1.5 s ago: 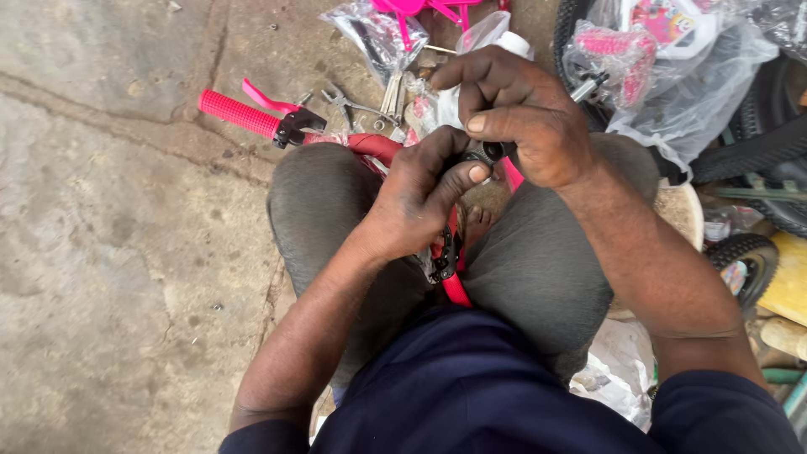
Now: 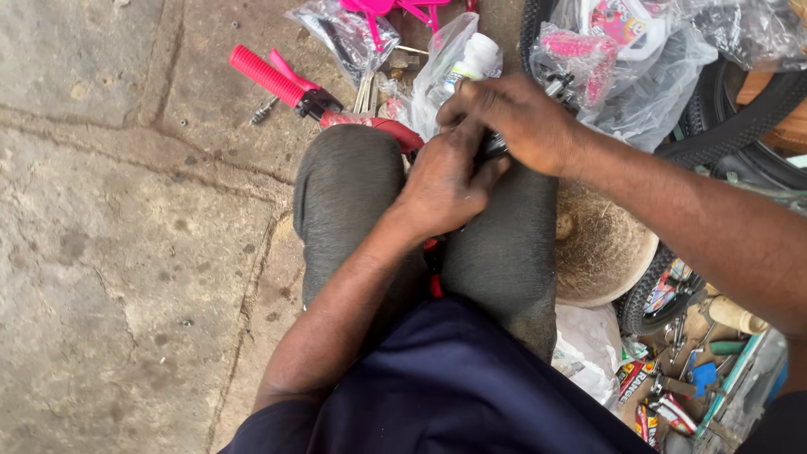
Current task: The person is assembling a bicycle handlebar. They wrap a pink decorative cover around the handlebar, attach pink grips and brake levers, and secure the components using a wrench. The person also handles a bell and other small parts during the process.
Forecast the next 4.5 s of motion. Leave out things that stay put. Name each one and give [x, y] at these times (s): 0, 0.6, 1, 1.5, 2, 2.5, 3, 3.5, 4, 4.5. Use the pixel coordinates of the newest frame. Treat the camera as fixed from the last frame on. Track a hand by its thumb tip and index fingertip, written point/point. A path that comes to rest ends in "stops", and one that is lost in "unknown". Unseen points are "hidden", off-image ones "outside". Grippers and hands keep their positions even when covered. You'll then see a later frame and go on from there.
bicycle handlebar with pink grips: [406, 139] [416, 132] [404, 184] [346, 217] [378, 192] [359, 190] [367, 194] [371, 193] [379, 188] [379, 195]
black plastic ring holder: [492, 144] [460, 144] [438, 144] [335, 211] [370, 208] [362, 203] [370, 205] [371, 204] [380, 198] [369, 191]
large flat metal wrench: hidden hidden hidden [390, 187] [410, 170] [427, 155] [468, 206] [446, 239] [512, 260] [454, 261]
left hand: [505, 167]/[495, 119] [498, 152]/[494, 129] [467, 158]/[447, 105] [315, 125]/[327, 98] [312, 127]/[375, 130] [257, 116]/[341, 99] [260, 121]/[341, 86] [265, 111]/[362, 91] [271, 106]/[370, 97] [319, 120]/[388, 124]
right hand: [469, 93]/[447, 126] [459, 95]/[445, 105] [446, 116]/[427, 106] [383, 210]/[368, 213] [384, 190]/[387, 182] [434, 156]/[440, 152] [485, 178]/[464, 127] [470, 194]/[461, 136] [494, 185]/[486, 191] [477, 197]/[480, 168]

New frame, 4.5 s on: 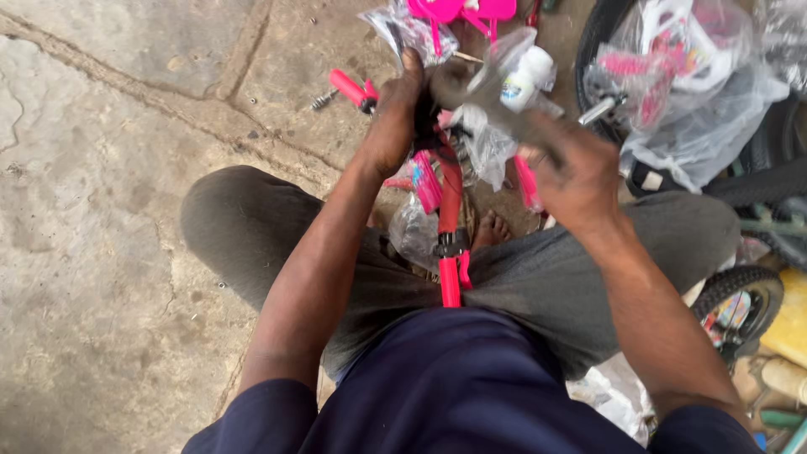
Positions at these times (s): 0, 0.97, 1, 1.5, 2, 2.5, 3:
bicycle handlebar with pink grips: [436, 141] [435, 127] [435, 125] [446, 120] [448, 123] [439, 128] [437, 130]
black plastic ring holder: [429, 136] [435, 132] [436, 131] [450, 130] [436, 145] stops
large flat metal wrench: [511, 121] [477, 138] [476, 136] [482, 139] [486, 152] [508, 102] [487, 112]
left hand: [402, 56]/[454, 84] [410, 137]/[395, 131] [421, 140]/[401, 138] [403, 88]/[417, 97] [434, 103]/[449, 110] [426, 105]/[446, 107] [422, 106]/[444, 107]
right hand: [526, 150]/[533, 118] [469, 151]/[450, 160] [470, 151]/[450, 159] [495, 143]/[463, 155] [486, 154]/[482, 149] [530, 144]/[528, 101] [518, 148]/[502, 114]

